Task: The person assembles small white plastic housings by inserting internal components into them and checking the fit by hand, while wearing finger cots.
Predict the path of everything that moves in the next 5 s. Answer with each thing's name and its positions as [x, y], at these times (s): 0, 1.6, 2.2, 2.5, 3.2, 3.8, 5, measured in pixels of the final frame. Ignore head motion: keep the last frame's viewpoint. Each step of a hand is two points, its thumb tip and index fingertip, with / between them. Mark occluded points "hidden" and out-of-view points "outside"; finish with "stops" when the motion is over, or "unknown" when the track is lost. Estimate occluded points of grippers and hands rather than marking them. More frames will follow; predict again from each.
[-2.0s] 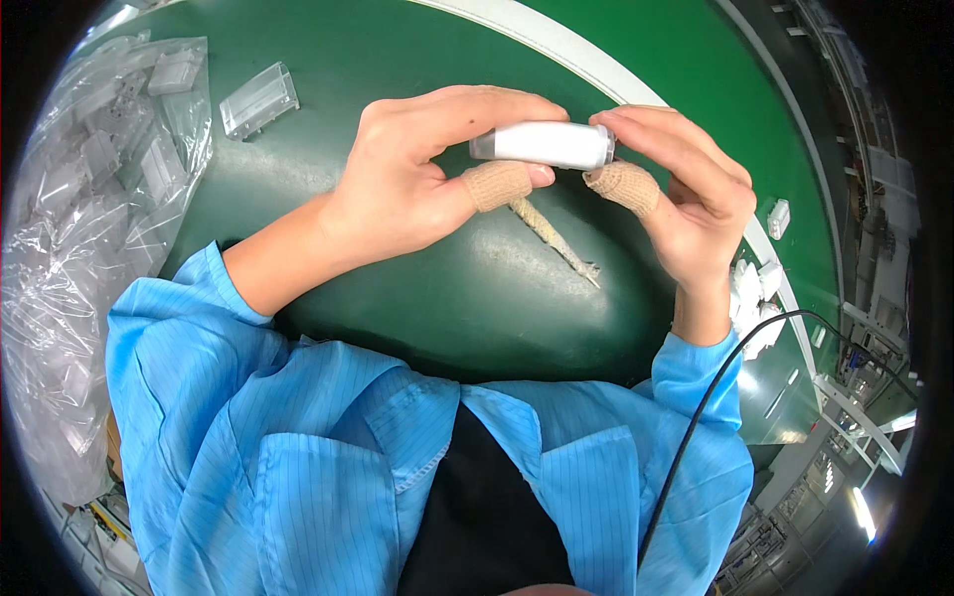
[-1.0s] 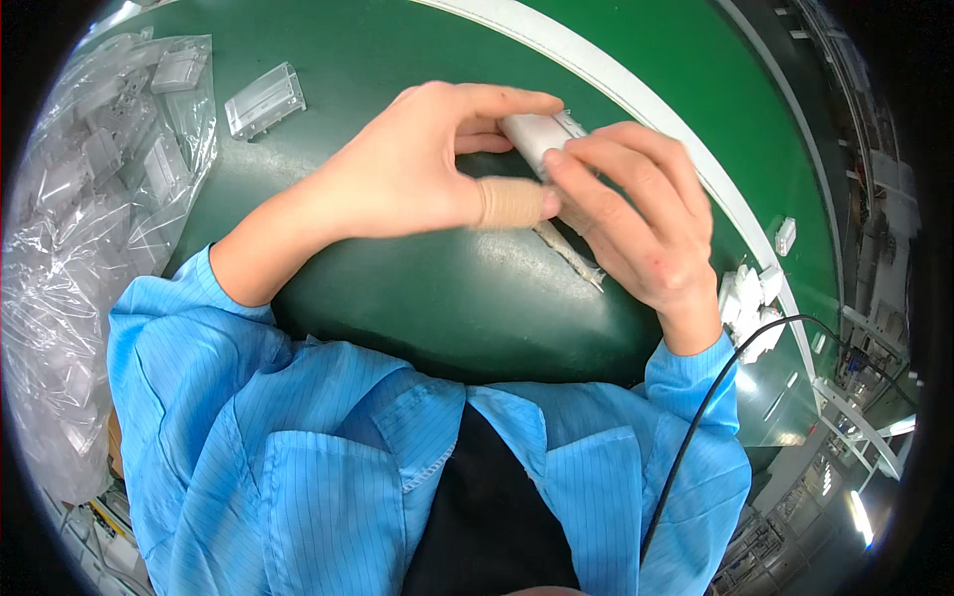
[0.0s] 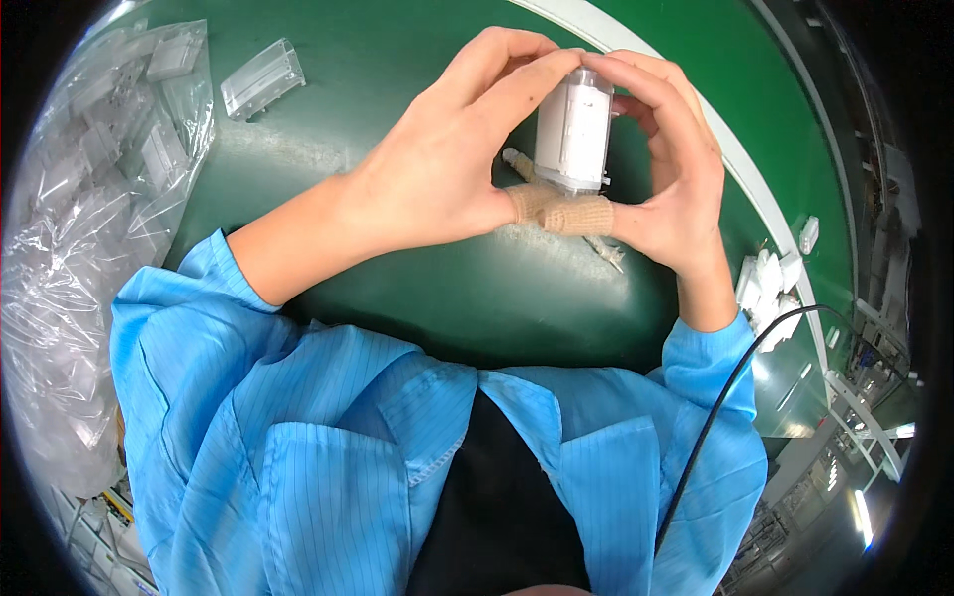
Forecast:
white module in clear housing: [574, 131] [587, 162] [574, 173] [577, 171] [582, 153] [570, 117] [595, 71]
left hand: [554, 191]/[589, 65] [557, 210]/[601, 90] [570, 234]/[584, 111] [550, 205]/[587, 104] [539, 209]/[592, 75] [553, 158]/[600, 57] [579, 115]/[589, 23]
right hand: [551, 220]/[594, 55] [557, 240]/[599, 83] [550, 213]/[588, 100] [531, 210]/[594, 91] [562, 212]/[589, 85] [561, 182]/[599, 50] [610, 97]/[631, 6]

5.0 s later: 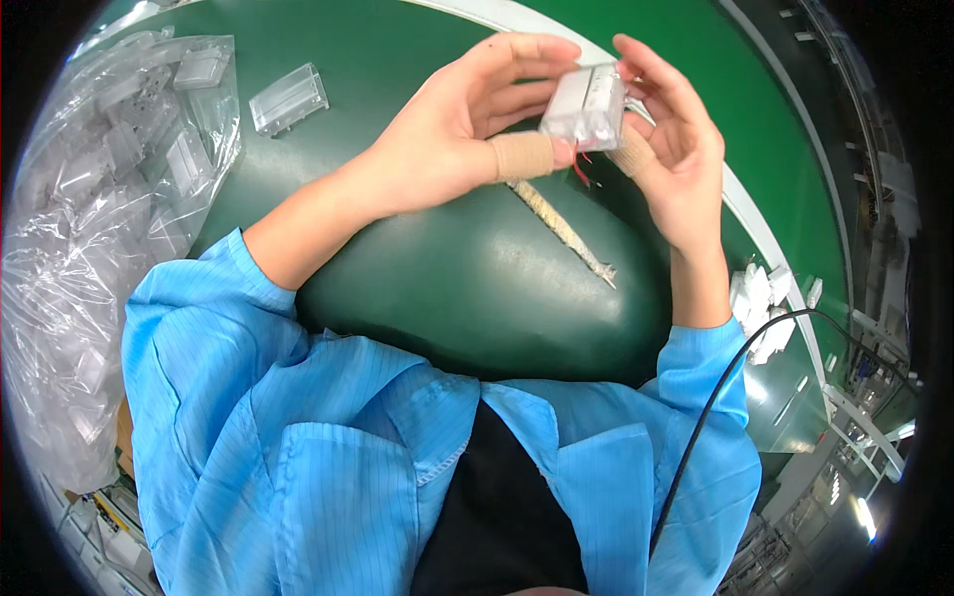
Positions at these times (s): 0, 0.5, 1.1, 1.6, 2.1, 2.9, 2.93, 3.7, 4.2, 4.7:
white module in clear housing: [584, 107] [574, 114] [622, 26] [650, 30] stops
clear plastic housing: [288, 98] [288, 98] [288, 98] [338, 78] [387, 63] [470, 76] [468, 80] [487, 48] [513, 102] [503, 90]
white wired inner component: hidden hidden hidden hidden outside [580, 95] [582, 90] [579, 79] [608, 90] [592, 83]
left hand: [571, 146]/[581, 63] [538, 155]/[588, 50] [537, 167]/[562, 66] [396, 70]/[393, 21] [399, 84]/[391, 28] [497, 112]/[524, 67] [506, 117]/[540, 70] [517, 82]/[526, 41] [533, 131]/[533, 89] [538, 124]/[542, 81]
right hand: [599, 128]/[618, 44] [575, 184]/[610, 55] [604, 48]/outside [542, 94]/[554, 58] outside [571, 115]/[576, 56] [574, 115]/[580, 56] [583, 89]/[576, 44] [613, 98]/[609, 59] [586, 89]/[591, 55]

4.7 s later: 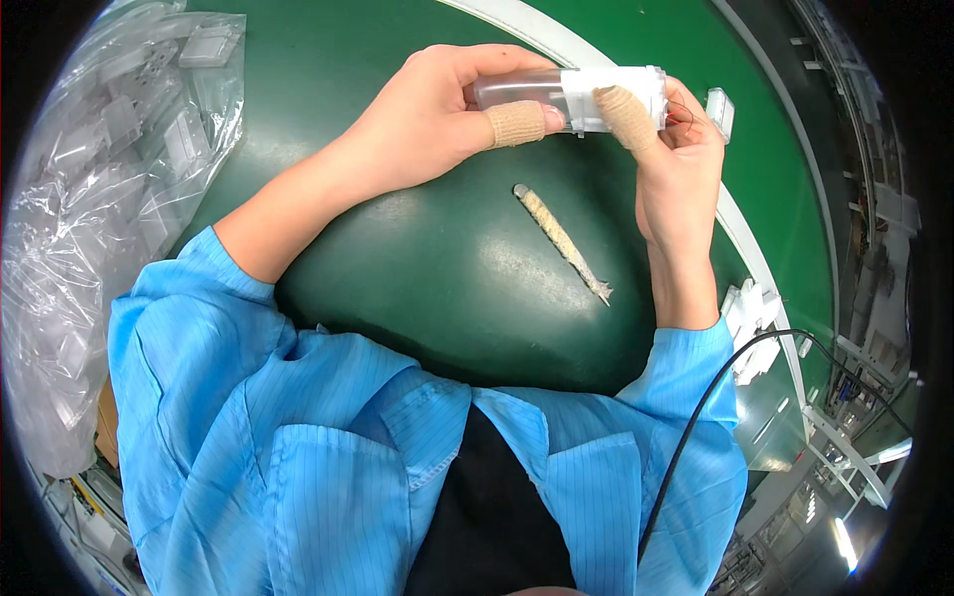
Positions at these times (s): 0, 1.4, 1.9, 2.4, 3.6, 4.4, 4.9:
clear plastic housing: [522, 95] [572, 115] [568, 121] [543, 75] [567, 101] [542, 102] [559, 108]
white wired inner component: [613, 98] [574, 119] [570, 125] [544, 70] [569, 94] [539, 96] [558, 101]
tape-wrapped stick tool: [562, 243] [562, 243] [562, 243] [545, 263] [662, 261] [659, 259] [656, 253]
left hand: [554, 133]/[561, 90] [562, 157]/[563, 67] [550, 159]/[578, 82] [529, 149]/[569, 21] [561, 173]/[594, 25] [532, 167]/[624, 57] [558, 172]/[585, 45]
right hand: [605, 104]/[613, 69] [548, 164]/[572, 71] [541, 171]/[564, 85] [558, 279]/[565, 240] [596, 221]/[615, 200] [586, 231]/[611, 204] [591, 220]/[601, 197]

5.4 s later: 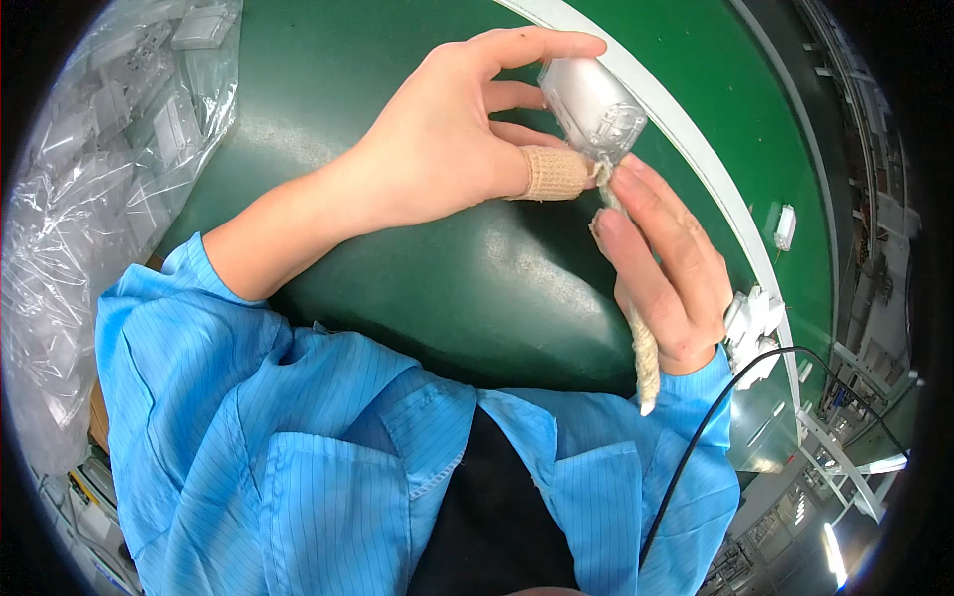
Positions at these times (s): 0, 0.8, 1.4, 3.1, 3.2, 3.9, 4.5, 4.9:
clear plastic housing: [593, 106] [582, 91] [574, 88] [589, 103] [586, 103] [582, 100] [583, 100] [589, 71]
white wired inner component: [592, 98] [583, 83] [576, 82] [590, 96] [588, 96] [582, 92] [583, 90] [590, 61]
tape-wrapped stick tool: [632, 298] [675, 275] [671, 266] [675, 284] [672, 284] [655, 288] [660, 297] [787, 230]
left hand: [584, 172]/[605, 59] [570, 168]/[598, 18] [568, 160]/[621, 25] [565, 167]/[670, 94] [565, 166]/[671, 91] [573, 168]/[603, 39] [576, 172]/[600, 40] [581, 167]/outside
right hand: [600, 225]/[604, 201] [596, 235]/[626, 208] [599, 224]/[616, 201] [604, 237]/[632, 217] [603, 234]/[630, 213] [591, 232]/[611, 210] [595, 244]/[619, 222] [732, 215]/[743, 165]

